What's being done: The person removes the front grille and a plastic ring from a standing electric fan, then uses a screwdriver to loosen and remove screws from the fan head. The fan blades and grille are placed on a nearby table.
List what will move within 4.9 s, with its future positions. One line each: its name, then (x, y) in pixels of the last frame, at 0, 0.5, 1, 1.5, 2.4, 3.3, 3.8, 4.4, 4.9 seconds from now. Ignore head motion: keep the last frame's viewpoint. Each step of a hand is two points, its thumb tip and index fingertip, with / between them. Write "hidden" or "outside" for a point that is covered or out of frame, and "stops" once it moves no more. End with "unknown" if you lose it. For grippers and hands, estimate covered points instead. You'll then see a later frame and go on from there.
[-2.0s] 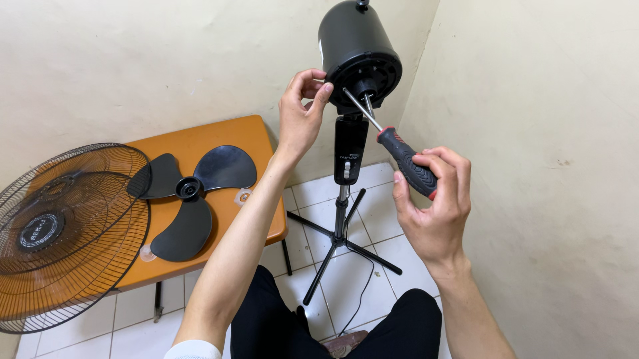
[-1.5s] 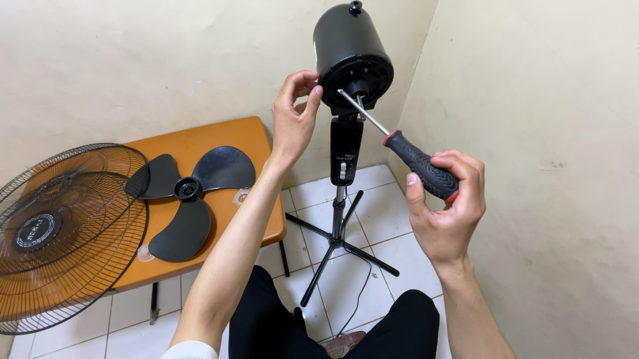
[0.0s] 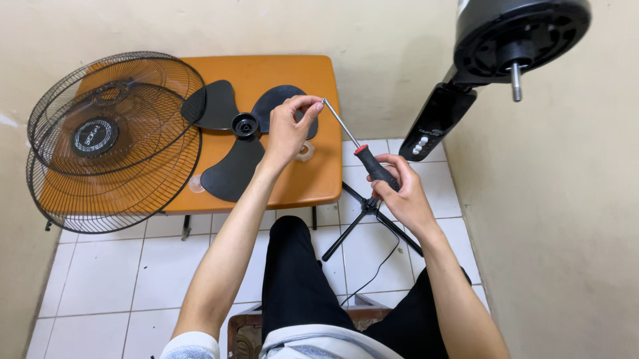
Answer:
black and red screwdriver: (368, 160) (334, 162) (335, 169) (347, 168) (500, 167) (529, 162) (523, 148) (542, 138) (555, 123)
black standing fan: (443, 112) (443, 112) (443, 112) (443, 112) (443, 112) (440, 123) (445, 123) stops
left hand: (321, 106)/(320, 102) (304, 151)/(302, 148) (306, 161)/(304, 163) (306, 140)/(303, 135) (451, 82)/(455, 27) (485, 26)/(473, 26) (484, 22)/(476, 18) (487, 10)/outside (473, 38)/(453, 14)
right hand: (375, 181)/(375, 160) (338, 176)/(338, 165) (339, 181)/(338, 171) (352, 183)/(353, 171) (493, 196)/(519, 178) (520, 191)/(547, 177) (517, 179)/(546, 162) (533, 171)/(568, 151) (543, 159)/(580, 138)

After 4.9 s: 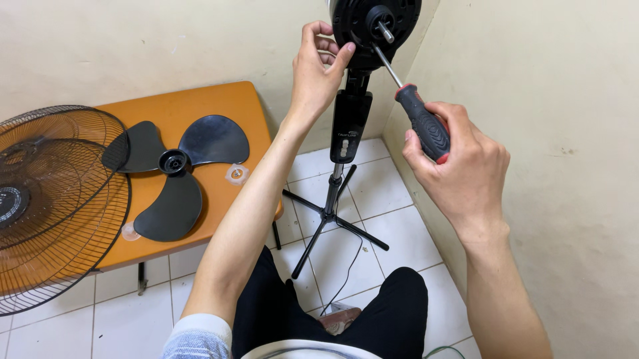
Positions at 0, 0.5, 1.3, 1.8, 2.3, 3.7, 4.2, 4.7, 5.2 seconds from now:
black and red screwdriver: (411, 102) (414, 99) (416, 83) (420, 81) (423, 80) stops
left hand: (351, 43)/(331, 26) (350, 48)/(331, 34) (349, 50)/(332, 38) stops
right hand: (412, 133)/(432, 110) (416, 130)/(428, 102) (414, 115)/(446, 83) (424, 110)/(464, 73) (428, 108)/(470, 79) (427, 107)/(473, 79) (440, 101)/(477, 75) (435, 104)/(479, 80) (438, 105)/(471, 79)

